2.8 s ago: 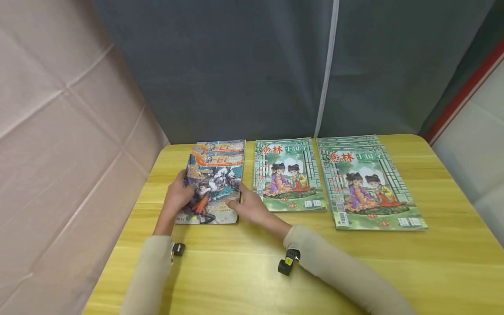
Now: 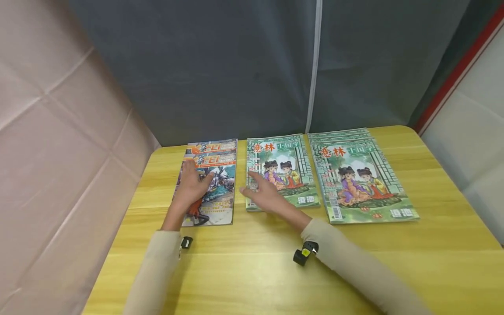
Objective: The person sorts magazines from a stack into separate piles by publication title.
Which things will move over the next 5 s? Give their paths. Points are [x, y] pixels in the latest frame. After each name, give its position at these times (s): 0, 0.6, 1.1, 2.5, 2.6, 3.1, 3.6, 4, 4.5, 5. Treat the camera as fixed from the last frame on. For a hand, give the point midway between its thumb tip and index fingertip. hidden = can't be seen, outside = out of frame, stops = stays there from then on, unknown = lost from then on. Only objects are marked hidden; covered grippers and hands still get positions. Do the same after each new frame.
green magazine with two girls on the cover: [281, 173] [278, 173] [278, 173] [280, 162] [281, 160] [301, 160] [331, 170] [347, 176] [356, 184] [360, 189]
left hand: [199, 167] [248, 172] [253, 174] [251, 166] [251, 164] [267, 165] [299, 172] [316, 181] [330, 194] [330, 199]
right hand: [244, 180] [293, 165] [303, 167] [309, 162] [311, 159] [336, 152] [365, 159] [378, 163] [393, 166] [390, 175]

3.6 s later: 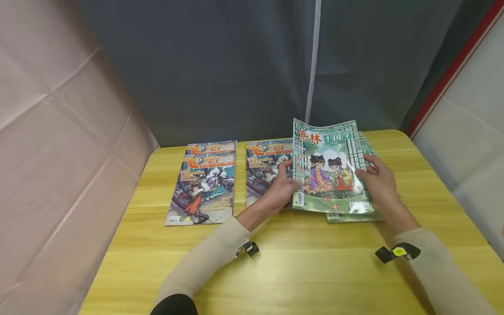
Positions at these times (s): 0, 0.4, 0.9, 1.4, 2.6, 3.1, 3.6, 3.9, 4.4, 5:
green magazine with two girls on the cover: [329, 170] [344, 176] [353, 184] [356, 188] stops
left hand: [298, 172] [314, 180] [328, 193] [328, 198] [327, 200] [332, 194] [285, 167] [259, 162] [246, 164] [246, 162]
right hand: [361, 160] [374, 164] [387, 167] [384, 176] [384, 179] [385, 176] [354, 157] [326, 163] [304, 167] [300, 169]

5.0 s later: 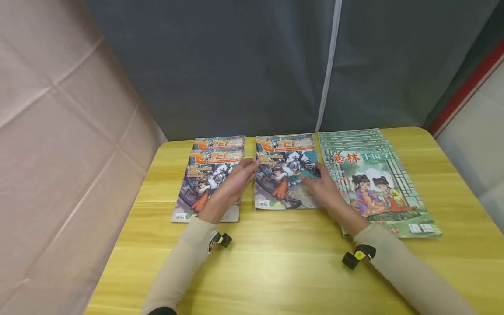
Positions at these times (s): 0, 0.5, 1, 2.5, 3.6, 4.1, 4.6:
orange-titled comic magazine: [288, 171] [291, 171] [287, 164] [218, 193] [209, 199] stops
left hand: [255, 160] [262, 165] [261, 164] [187, 183] [181, 194] [184, 189] [225, 170]
right hand: [311, 169] [309, 172] [308, 169] [253, 184] [234, 188] [239, 185] [292, 160]

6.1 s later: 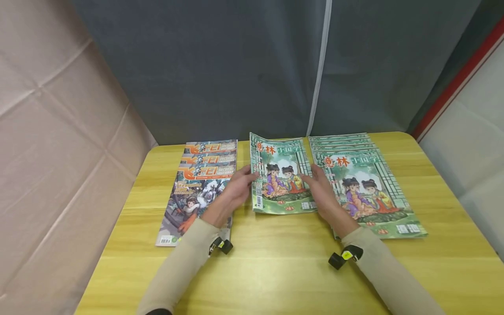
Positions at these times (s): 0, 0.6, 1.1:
green magazine with two girls on the cover: [283, 175] [281, 166] [281, 164]

